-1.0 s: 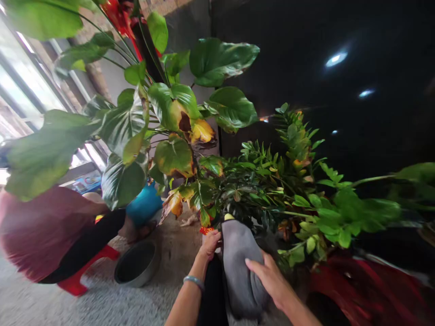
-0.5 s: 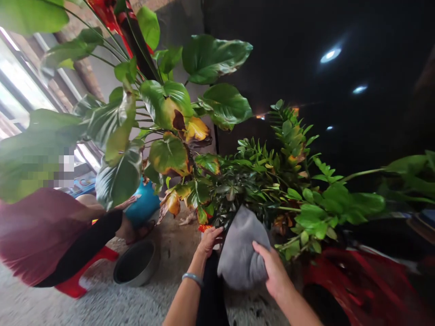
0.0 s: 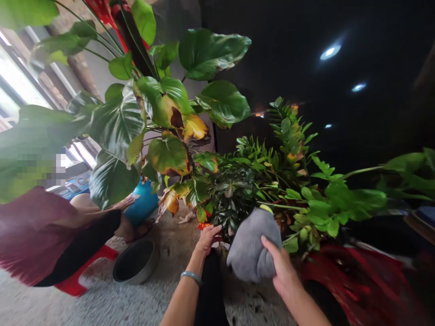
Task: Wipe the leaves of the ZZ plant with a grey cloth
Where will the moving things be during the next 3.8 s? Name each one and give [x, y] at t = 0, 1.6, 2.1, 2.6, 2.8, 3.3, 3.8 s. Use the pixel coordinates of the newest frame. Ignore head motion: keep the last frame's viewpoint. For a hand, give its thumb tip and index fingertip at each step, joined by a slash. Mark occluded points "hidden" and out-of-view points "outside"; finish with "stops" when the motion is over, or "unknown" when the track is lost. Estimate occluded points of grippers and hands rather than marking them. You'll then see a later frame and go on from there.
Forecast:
grey cloth: [254, 246] [245, 244] [230, 239] [232, 240] [243, 256] [250, 270] [250, 267]
right hand: [262, 236]/[260, 235] [249, 232]/[248, 231] [232, 230]/[231, 228] [234, 230]/[234, 231] [253, 240]/[251, 237] [259, 247]/[259, 247] [262, 246]/[260, 246]

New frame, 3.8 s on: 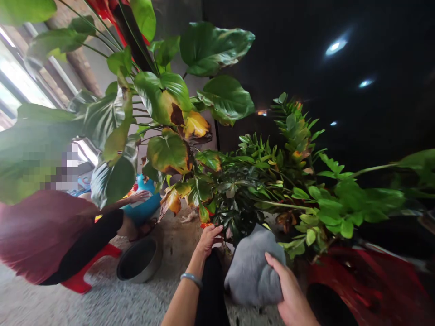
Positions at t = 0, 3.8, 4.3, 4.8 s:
grey cloth: [255, 268] [242, 279] [240, 265] [240, 254]
right hand: [267, 246]/[265, 246] [251, 250]/[249, 252] [243, 246]/[242, 245] [239, 248]/[238, 244]

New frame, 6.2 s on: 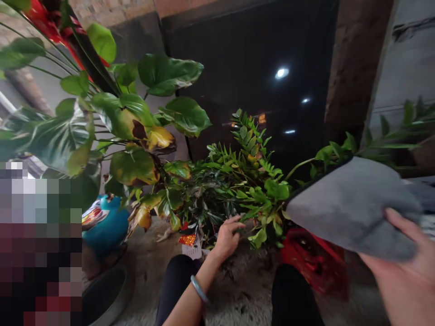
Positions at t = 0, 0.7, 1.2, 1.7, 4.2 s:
grey cloth: hidden [270, 225] [299, 202] [319, 217] [238, 280]
left hand: [236, 236]/[248, 227] [234, 250]/[243, 242] [236, 250]/[245, 242] [237, 253]/[246, 244] [199, 235]/[202, 231]

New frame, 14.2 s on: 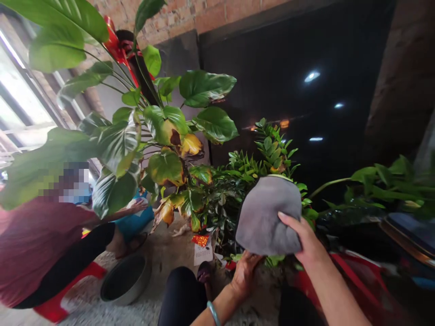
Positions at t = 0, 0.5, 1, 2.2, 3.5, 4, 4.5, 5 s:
grey cloth: [270, 217] [266, 221] [253, 267] [240, 291] [246, 233] [235, 221] [237, 216] [231, 213]
right hand: [278, 218]/[276, 214] [275, 225]/[272, 220] [263, 278]/[261, 265] [242, 274]/[240, 270] [273, 234]/[273, 233] [275, 234]/[274, 233] stops

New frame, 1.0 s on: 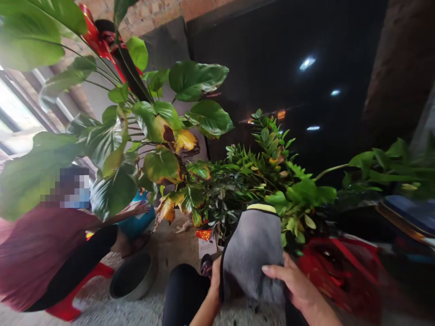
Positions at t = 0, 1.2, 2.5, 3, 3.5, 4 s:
grey cloth: [254, 256] [243, 280] [246, 225] [235, 214] [237, 209] [230, 207]
right hand: [265, 266]/[263, 254] [244, 264]/[242, 260] [273, 224]/[273, 223] [275, 224]/[274, 223] stops

